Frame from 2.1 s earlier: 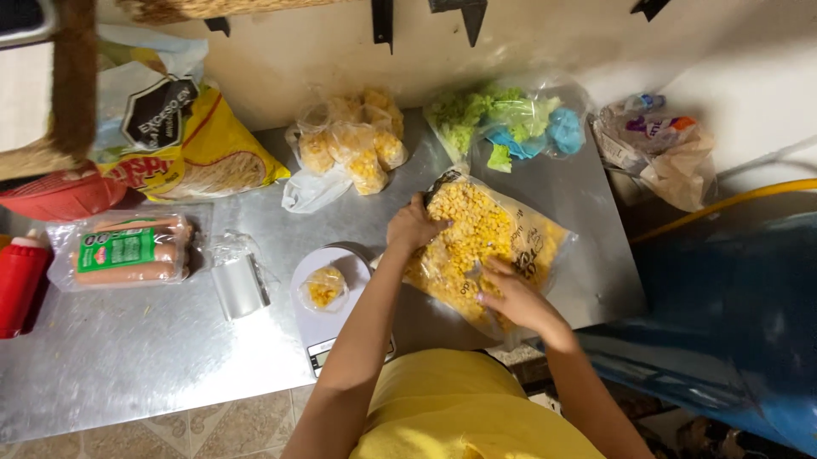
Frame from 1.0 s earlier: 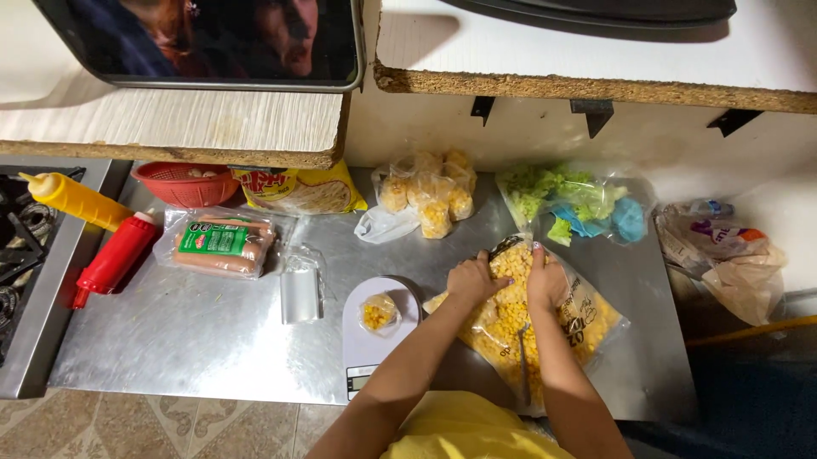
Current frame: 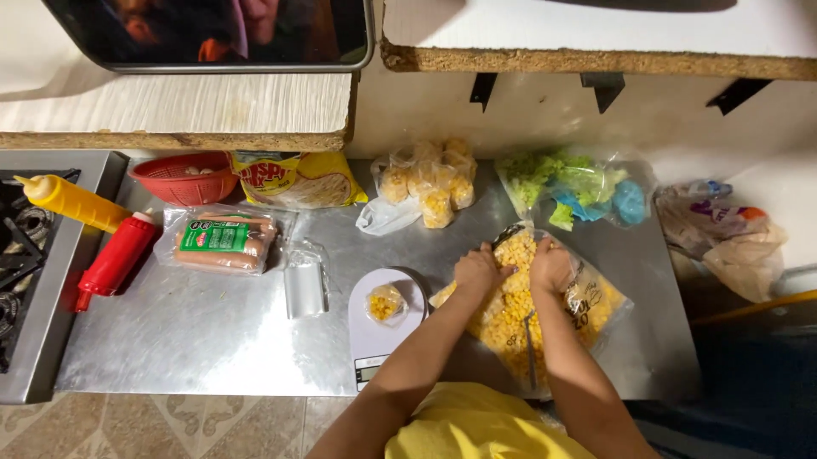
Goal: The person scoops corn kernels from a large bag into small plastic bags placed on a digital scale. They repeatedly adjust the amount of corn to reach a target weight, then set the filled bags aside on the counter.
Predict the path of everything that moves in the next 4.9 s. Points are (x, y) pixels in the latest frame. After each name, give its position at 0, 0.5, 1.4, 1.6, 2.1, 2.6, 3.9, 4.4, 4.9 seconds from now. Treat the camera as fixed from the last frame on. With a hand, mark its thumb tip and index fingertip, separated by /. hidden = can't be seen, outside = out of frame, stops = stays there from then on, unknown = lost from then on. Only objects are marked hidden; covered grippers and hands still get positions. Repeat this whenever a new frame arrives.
large bag of corn kernels: (536, 303) (535, 307) (519, 298) stops
left hand: (517, 267)/(484, 249) (516, 274)/(484, 242) (447, 318)/(452, 309) (376, 305)/(354, 293) (362, 295)/(364, 289) (357, 294)/(346, 280) (465, 215)/(465, 211) (457, 223)/(457, 226) (453, 273)/(448, 260)
right hand: (547, 239)/(547, 254) (545, 251)/(548, 258) (494, 269)/(482, 267) (417, 280)/(405, 277) (371, 292)/(361, 285) (473, 211)/(471, 203) (484, 156)/(486, 166) (464, 199)/(468, 197) (465, 202)/(470, 204)

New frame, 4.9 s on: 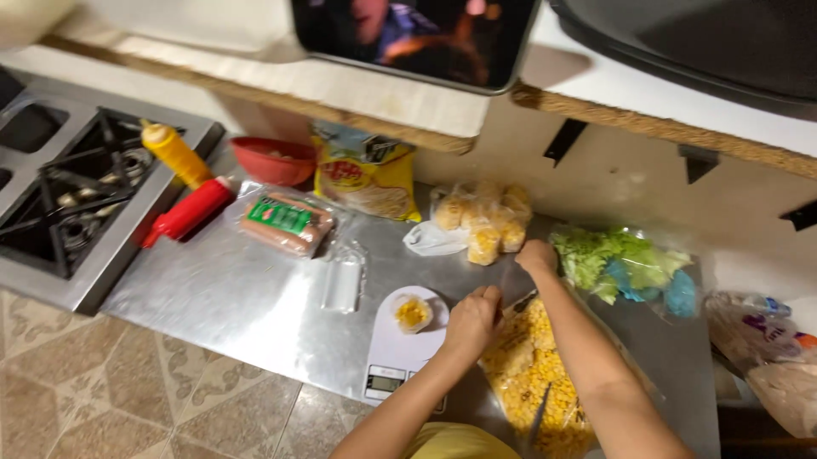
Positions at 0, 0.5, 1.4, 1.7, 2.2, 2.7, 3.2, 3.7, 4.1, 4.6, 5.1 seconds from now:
left hand: (496, 318)/(495, 305) (414, 317)/(413, 311) (385, 315)/(389, 311) (405, 338)/(409, 338) (484, 407)/(488, 401) (484, 402)/(489, 397) (465, 394)/(471, 388) (372, 339)/(379, 335) (365, 334)/(373, 331) (448, 382)/(454, 379) (463, 397)/(470, 395)
right hand: (518, 254)/(521, 258) (494, 273)/(495, 264) (454, 324)/(449, 312) (567, 364)/(569, 353) (557, 393)/(571, 378) (561, 372)/(561, 360) (554, 349)/(555, 337) (415, 320)/(410, 310) (472, 322)/(462, 305) (570, 396)/(578, 372) (583, 356)/(586, 342)

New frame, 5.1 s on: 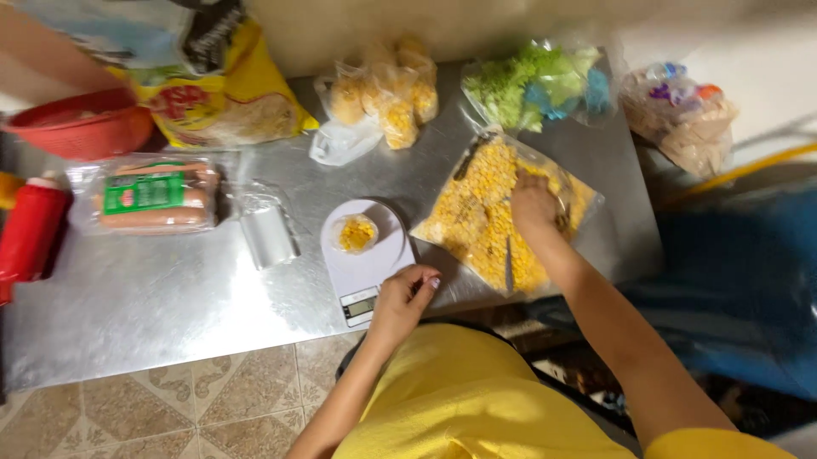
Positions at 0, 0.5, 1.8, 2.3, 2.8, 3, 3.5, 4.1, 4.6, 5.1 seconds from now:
left hand: (433, 282)/(438, 276) (434, 279)/(438, 273) (325, 265)/(329, 257) (304, 277)/(308, 276) (399, 282)/(403, 283) (411, 283)/(414, 283) (412, 284)/(415, 285) (327, 251)/(319, 243) (339, 245)/(340, 238) (306, 274)/(316, 270)
right hand: (524, 189)/(523, 174) (526, 188)/(520, 183) (363, 227)/(350, 212) (475, 194)/(476, 180) (498, 227)/(507, 207) (490, 227)/(496, 208) (532, 197)/(531, 192) (391, 220)/(371, 216) (380, 220)/(370, 217) (503, 200)/(502, 188)

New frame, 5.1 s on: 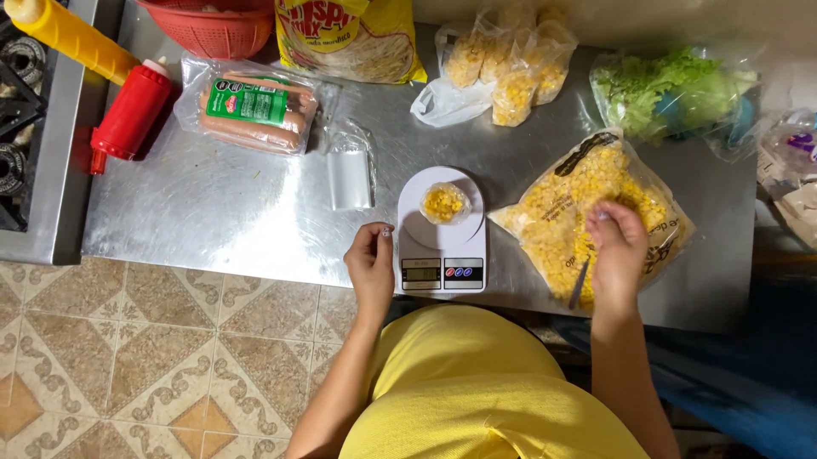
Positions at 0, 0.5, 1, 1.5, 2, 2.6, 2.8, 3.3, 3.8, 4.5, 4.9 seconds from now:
left hand: (381, 231)/(391, 230) (444, 252)/(454, 254) (418, 243)/(428, 244) (399, 225)/(409, 225) (400, 217)/(408, 216) (385, 231)/(394, 230) (402, 235)/(412, 235) (451, 247)/(460, 251) (445, 252)/(455, 256) (388, 235)/(398, 235) (382, 232)/(391, 232)
right hand: (601, 214)/(603, 202) (555, 242)/(573, 214) (620, 227)/(611, 218) (475, 188)/(462, 180) (461, 188)/(449, 178) (606, 197)/(604, 184) (580, 242)/(591, 229) (569, 231)/(574, 225) (603, 210)/(597, 208) (480, 192)/(454, 189) (491, 201)/(469, 179)

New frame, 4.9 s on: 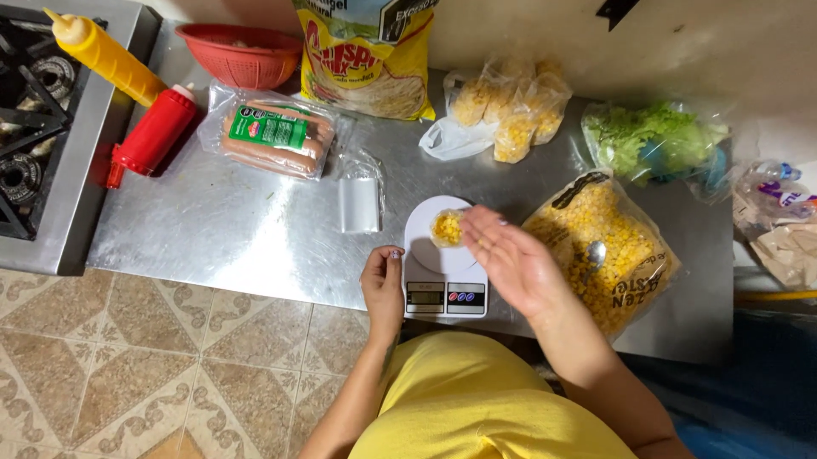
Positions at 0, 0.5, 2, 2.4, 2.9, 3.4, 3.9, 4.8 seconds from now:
small plastic bag of corn: (448, 227) (448, 227) (481, 128) (478, 125) (480, 125) (468, 118) (473, 127) (473, 127)
left hand: (393, 252)/(402, 253) (386, 252)/(395, 253) (509, 141)/(479, 137) (479, 116)/(464, 116) (444, 171)/(435, 146) (375, 216)/(368, 200) (368, 221)/(337, 204) (353, 197)/(358, 206)
right hand: (500, 226)/(478, 206) (567, 228)/(575, 219) (586, 244)/(583, 234) (585, 236)/(589, 223) (537, 220)/(542, 199) (471, 134)/(466, 110) (460, 138)/(458, 119) (422, 208)/(418, 186)

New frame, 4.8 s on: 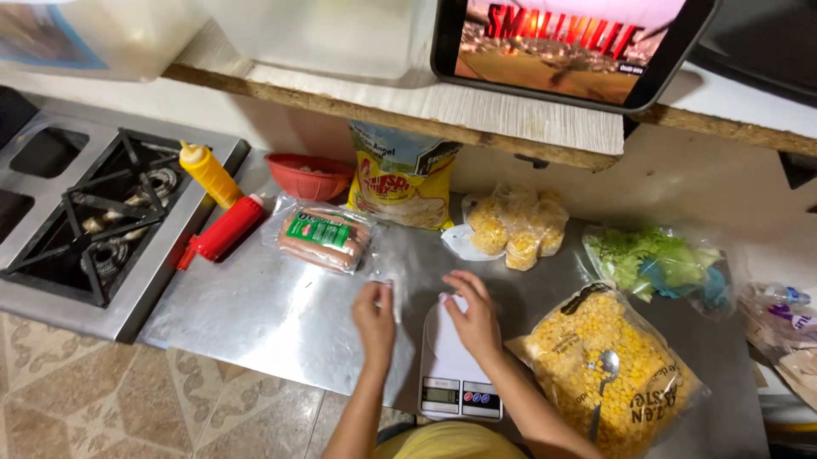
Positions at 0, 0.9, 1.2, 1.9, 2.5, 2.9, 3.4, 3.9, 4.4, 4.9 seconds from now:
empty clear plastic bag: (387, 278) (508, 340) (487, 336) (467, 360) (482, 340) (482, 331) (454, 342) (476, 354) (454, 348) (473, 347)
left hand: (386, 285)/(389, 294) (493, 352)/(498, 330) (471, 332)/(479, 340) (446, 365)/(448, 366) (436, 351)/(440, 351) (421, 337)/(425, 335) (484, 370)/(479, 369) (465, 353)/(457, 344) (441, 342)/(441, 328) (455, 348)/(459, 350)
right hand: (445, 299)/(443, 279) (630, 211)/(632, 95) (553, 309)/(552, 296) (502, 355)/(497, 345) (541, 338)/(536, 331) (536, 339)/(533, 331) (479, 363)/(485, 350) (487, 350)/(486, 340) (470, 366)/(463, 353) (485, 339)/(489, 328)

